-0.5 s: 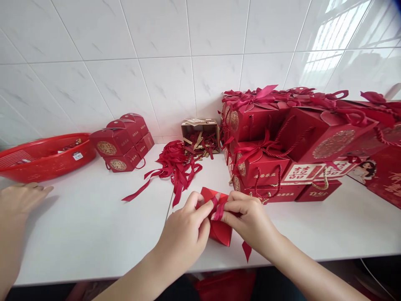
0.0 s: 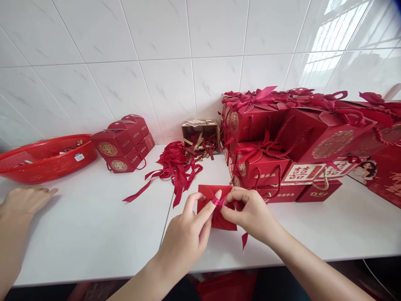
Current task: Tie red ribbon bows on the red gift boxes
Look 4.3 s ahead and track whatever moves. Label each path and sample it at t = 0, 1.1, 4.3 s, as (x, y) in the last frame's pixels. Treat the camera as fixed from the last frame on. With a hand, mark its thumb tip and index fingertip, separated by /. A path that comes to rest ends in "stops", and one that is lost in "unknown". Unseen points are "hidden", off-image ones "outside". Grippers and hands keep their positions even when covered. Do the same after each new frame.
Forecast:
red gift box with petal lid: (217, 209) (215, 247) (265, 136)
red satin ribbon: (219, 203) (213, 230) (260, 119)
left hand: (205, 217)/(217, 201) (209, 230)/(206, 239) (196, 212)/(178, 201)
right hand: (223, 210)/(223, 214) (229, 224)/(231, 228) unknown

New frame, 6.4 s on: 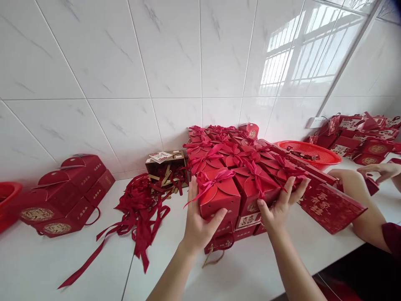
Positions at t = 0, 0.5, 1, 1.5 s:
left hand: (223, 208)/(197, 179) (223, 201)/(199, 176) (222, 206)/(195, 180) (215, 223)/(197, 202)
right hand: (256, 199)/(293, 178) (252, 192)/(287, 175) (254, 195)/(287, 181) (254, 207)/(277, 198)

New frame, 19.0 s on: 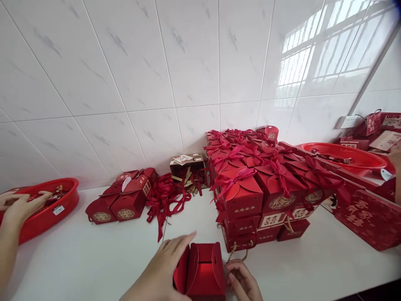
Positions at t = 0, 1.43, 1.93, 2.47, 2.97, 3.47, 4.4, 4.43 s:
red gift box with slotted flaps: (206, 271) (207, 272) (207, 273) (207, 273) (207, 273) (207, 273) (206, 289) (206, 288)
long red satin ribbon: hidden (179, 204) (170, 288) outside (284, 298) (358, 300) (233, 287) (232, 287)
red gift box with gold emblem: (181, 269) (124, 243) stops
left hand: outside/(193, 238) (185, 219)/(188, 215) outside/(168, 288) (138, 289)/(150, 288) (146, 278)/(159, 274) (183, 292)/(179, 270) (202, 288)/(211, 273) (203, 288)/(211, 275)

